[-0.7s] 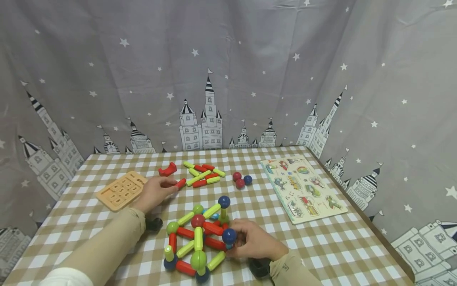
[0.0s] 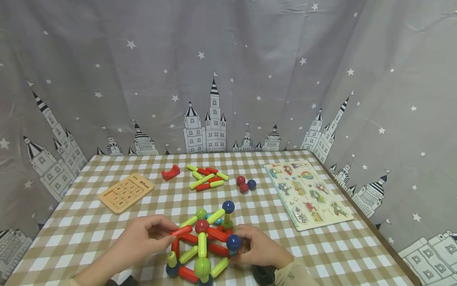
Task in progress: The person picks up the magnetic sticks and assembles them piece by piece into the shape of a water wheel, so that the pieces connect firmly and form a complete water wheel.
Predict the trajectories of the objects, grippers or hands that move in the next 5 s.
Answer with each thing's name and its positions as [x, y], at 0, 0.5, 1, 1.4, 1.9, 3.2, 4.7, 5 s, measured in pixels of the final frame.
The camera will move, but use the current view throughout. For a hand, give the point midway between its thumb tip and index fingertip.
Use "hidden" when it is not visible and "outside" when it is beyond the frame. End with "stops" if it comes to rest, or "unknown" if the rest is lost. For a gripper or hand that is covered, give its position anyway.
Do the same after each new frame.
red magnetic stick: [181, 231] [188, 236] [188, 238] [190, 239] [190, 239] [181, 242] [191, 239] [191, 239]
dark blue magnetic ball: [251, 184] [251, 184] [251, 184] [251, 184] [242, 176] [172, 252] stops
left hand: [169, 233] [174, 240] [173, 242] [156, 223] [173, 225] [167, 228] stops
right hand: [220, 253] [222, 256] [231, 237] [246, 179] [228, 176] [157, 251] [229, 215] [228, 220]

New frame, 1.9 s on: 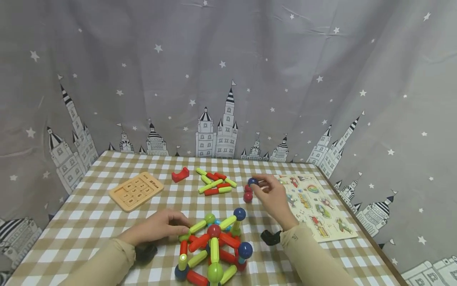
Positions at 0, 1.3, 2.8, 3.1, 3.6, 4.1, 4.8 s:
lime green magnetic stick: [183, 262] [183, 262] [183, 262] [183, 262] [183, 262] [186, 263] [186, 242]
red magnetic stick: [199, 242] [191, 245] [199, 242] [199, 242] [199, 242] [201, 241] [200, 229]
dark blue magnetic ball: [253, 184] [182, 254] [181, 254] [181, 254] [181, 254] [183, 253] [182, 233]
left hand: [182, 226] [177, 229] [177, 230] [179, 231] [182, 230] [183, 229] [174, 244]
right hand: [240, 183] [171, 252] [238, 221] [236, 226] [234, 230] [230, 230] [235, 237]

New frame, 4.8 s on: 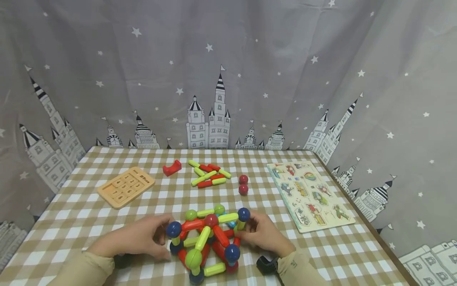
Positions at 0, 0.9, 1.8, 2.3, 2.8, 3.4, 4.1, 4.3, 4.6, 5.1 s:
magnetic stick-and-ball wheel structure: [208, 239] [209, 232] [209, 229] [209, 226] [210, 222] [209, 220] [209, 223] stops
lime green magnetic stick: [176, 240] [177, 225] [178, 222] [176, 221] [176, 218] [175, 215] [173, 223] [173, 225] stops
red magnetic stick: [193, 225] [193, 213] [194, 211] [194, 212] [193, 213] [192, 222] [189, 240] [189, 243] stops
dark blue magnetic ball: [174, 230] [175, 215] [176, 212] [175, 213] [173, 213] [171, 224] [169, 241] [168, 243] [169, 246] [169, 248]
left hand: [165, 242] [175, 232] [182, 225] [182, 221] [181, 211] [178, 205] [177, 205] [177, 206] [177, 207] [157, 192]
right hand: [229, 231] [224, 226] [222, 224] [221, 219] [221, 210] [225, 203] [226, 202] [225, 203] [224, 205] [238, 204]

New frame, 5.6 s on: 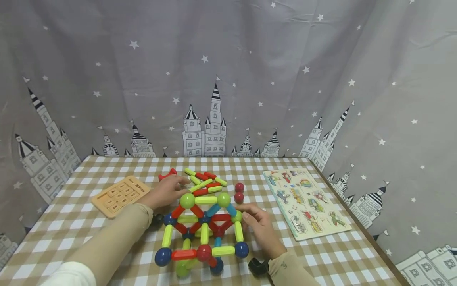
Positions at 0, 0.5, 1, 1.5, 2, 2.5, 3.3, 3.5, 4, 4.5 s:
lime green magnetic stick: [195, 188] [193, 188] [180, 182] [178, 183] [158, 202] [177, 246] [175, 241] stops
lime green magnetic stick: [206, 183] [206, 183] [192, 187] hidden hidden hidden hidden hidden hidden hidden
left hand: [182, 188] [181, 190] [169, 179] [173, 183] [156, 195] [172, 247] [172, 239] stops

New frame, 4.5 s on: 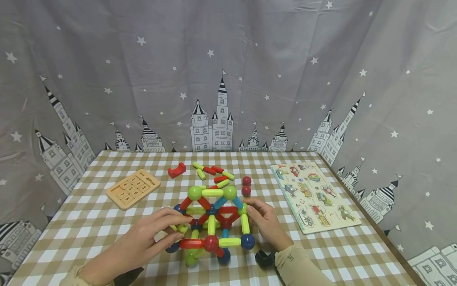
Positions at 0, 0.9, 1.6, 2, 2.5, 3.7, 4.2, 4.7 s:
lime green magnetic stick: hidden hidden hidden hidden hidden [152, 221] [177, 254] [180, 252]
left hand: [178, 228] [179, 228] [178, 227] [177, 226] [176, 178] [152, 222] [176, 252] [178, 246]

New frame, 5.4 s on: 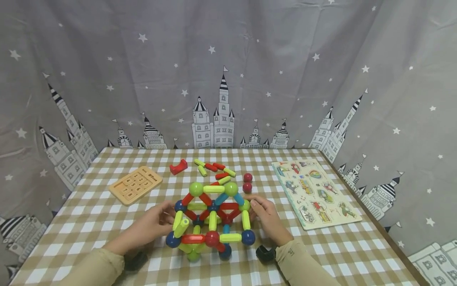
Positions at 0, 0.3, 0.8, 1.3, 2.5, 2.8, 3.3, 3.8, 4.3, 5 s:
lime green magnetic stick: [229, 172] [229, 172] [229, 172] [227, 172] [236, 245] stops
left hand: [173, 219] [183, 214] [184, 214] [184, 215] [184, 213] [184, 214] [184, 215] [182, 213] [191, 169] [195, 176]
right hand: [237, 200] [239, 190] [226, 163] [221, 174] [235, 239] [228, 242] [235, 237] [231, 206] stops

